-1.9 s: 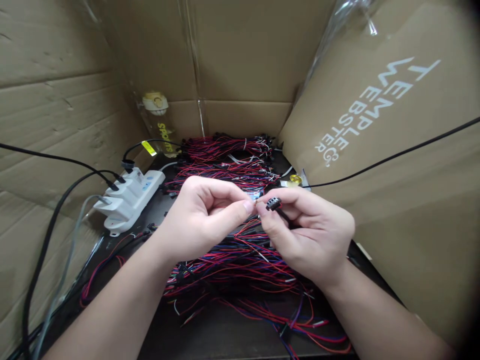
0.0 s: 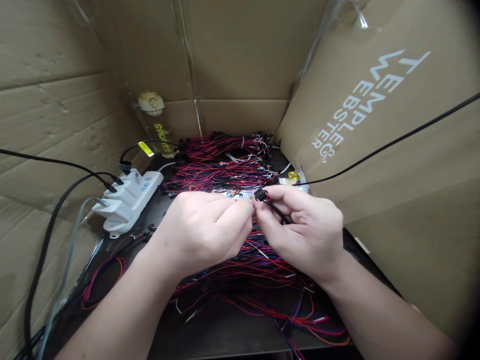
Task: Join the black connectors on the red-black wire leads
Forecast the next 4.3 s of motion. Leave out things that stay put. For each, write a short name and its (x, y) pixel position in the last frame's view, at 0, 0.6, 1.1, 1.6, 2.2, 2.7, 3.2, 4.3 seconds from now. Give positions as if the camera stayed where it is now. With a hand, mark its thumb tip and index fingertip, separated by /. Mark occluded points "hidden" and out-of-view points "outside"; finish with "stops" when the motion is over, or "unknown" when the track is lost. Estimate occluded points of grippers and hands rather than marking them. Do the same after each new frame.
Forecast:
red-black wire harness with black connector: (263, 196) (257, 202) (265, 211) (272, 210) (269, 209) (271, 204) (271, 197) (273, 199)
left hand: (246, 212)/(237, 226) (242, 200)/(238, 212) (246, 197)/(242, 211) (245, 199)/(246, 210) (244, 200)/(245, 211) (245, 203)/(246, 211) (243, 202)/(245, 207) (244, 206)/(244, 214)
right hand: (258, 203)/(256, 201) (254, 209)/(250, 206) (256, 210)/(245, 205) (256, 209)/(249, 203) (253, 209)/(250, 204) (254, 210)/(250, 206) (252, 205)/(249, 207) (255, 208)/(250, 215)

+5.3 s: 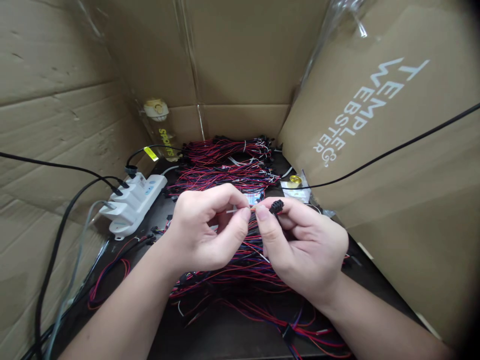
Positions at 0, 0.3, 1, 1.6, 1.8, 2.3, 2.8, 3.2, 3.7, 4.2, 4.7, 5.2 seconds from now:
red-black wire harness with black connector: (275, 207) (273, 209) (279, 209) (275, 208) (271, 206) (271, 206) (272, 200) (319, 184) (288, 150) (225, 177) (226, 182) (225, 184)
left hand: (246, 213)/(245, 221) (246, 213)/(244, 221) (243, 210)/(238, 226) (246, 212)/(243, 223) (248, 212)/(246, 221) (237, 210)/(234, 220) (242, 205)/(244, 205) (246, 217)/(253, 175) (223, 200)/(216, 211) (180, 181)/(178, 185) (192, 199)/(179, 182) (180, 199)/(175, 189)
right hand: (255, 215)/(252, 213) (254, 216)/(251, 211) (259, 211)/(256, 214) (256, 211)/(254, 214) (254, 212)/(251, 210) (257, 216)/(254, 210) (258, 210)/(255, 205) (387, 136)/(346, 139) (398, 119)/(386, 126) (276, 166)/(276, 167) (269, 175)/(271, 173) (269, 179)/(267, 179)

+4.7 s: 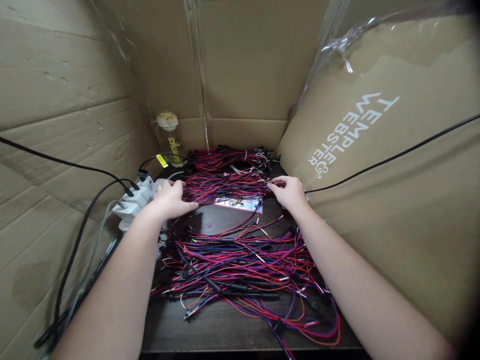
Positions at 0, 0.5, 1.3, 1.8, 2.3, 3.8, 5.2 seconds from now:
red-black wire harness with black connector: hidden hidden hidden (218, 232) (219, 226) (227, 219) (182, 235)
left hand: (195, 202)/(184, 186) (184, 202)/(180, 193) (189, 191)/(194, 187) (170, 218)/(180, 215) unknown
right hand: (268, 184)/(269, 182) (267, 188)/(266, 187) (238, 240)/(241, 243) (258, 222)/(250, 221) (258, 209)/(261, 212) (276, 176)/(279, 183) (262, 277)/(261, 267)

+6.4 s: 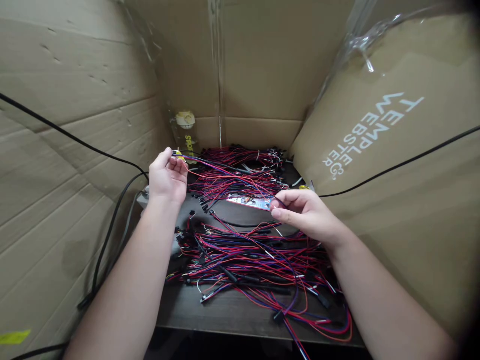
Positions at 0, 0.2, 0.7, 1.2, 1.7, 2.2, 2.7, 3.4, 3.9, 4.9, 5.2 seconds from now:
red-black wire harness with black connector: (233, 176) (233, 175) (230, 181) (230, 186) (232, 189) (237, 190) (243, 181) (239, 184) (244, 185) (255, 189) (261, 188)
left hand: (172, 148)/(173, 158) (170, 150)/(169, 158) (183, 147)/(181, 157) (184, 148)/(180, 158) (191, 148)/(187, 154) (198, 148)/(191, 152) (195, 147)/(191, 154) (199, 146)/(193, 156) (219, 155)/(208, 164) (238, 173)/(232, 176) (247, 184)/(243, 185)
right hand: (268, 214)/(271, 216) (265, 206)/(266, 212) (263, 207)/(261, 195) (259, 224)/(259, 226) (264, 216)/(265, 219) (271, 227)/(270, 229) (271, 219)/(271, 220) (257, 222)/(256, 224) (253, 231)/(258, 232) (247, 219)/(250, 221) (249, 206)/(254, 205)

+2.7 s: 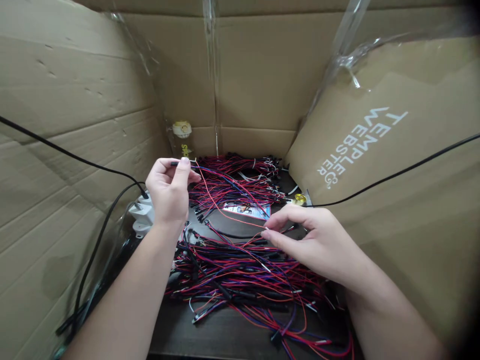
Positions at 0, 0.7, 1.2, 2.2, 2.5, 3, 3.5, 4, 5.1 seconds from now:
red-black wire harness with black connector: (236, 192) (232, 196) (237, 196) (248, 201) (253, 200) (285, 204) (286, 208) (284, 225) (288, 235)
left hand: (188, 158)/(184, 164) (192, 157)/(186, 166) (211, 166)/(201, 175) (230, 184)/(225, 187) (239, 196)/(236, 197) (244, 208)/(242, 205) (245, 216)/(244, 213) (247, 221)/(243, 218) (254, 217)/(253, 225)
right hand: (265, 232)/(265, 233) (251, 235)/(250, 236) (245, 246)/(252, 245) (238, 233)/(243, 235) (241, 219)/(247, 217) (256, 208)/(258, 208) (258, 209)/(261, 212) (250, 228)/(251, 226) (251, 239)/(267, 237)

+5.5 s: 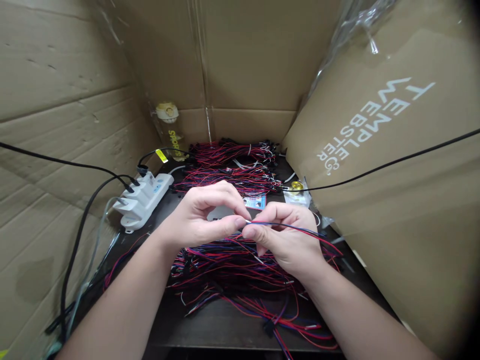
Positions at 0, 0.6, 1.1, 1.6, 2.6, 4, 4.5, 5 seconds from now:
red-black wire harness with black connector: (283, 227) (256, 215) (262, 242) (270, 244) (276, 259) (279, 265) (280, 278) (283, 272)
left hand: (245, 226)/(250, 223) (230, 179)/(230, 179) (236, 185)/(235, 188) (251, 201)/(250, 203) (251, 220)/(255, 235) (255, 214)/(252, 217) (255, 233)/(251, 239) (253, 218)/(261, 215)
right hand: (236, 239)/(254, 231) (227, 331)/(236, 223) (270, 221)/(271, 220) (246, 200)/(248, 218) (260, 217)/(260, 232) (256, 218)/(261, 232) (253, 237)/(268, 244) (257, 217)/(262, 232)

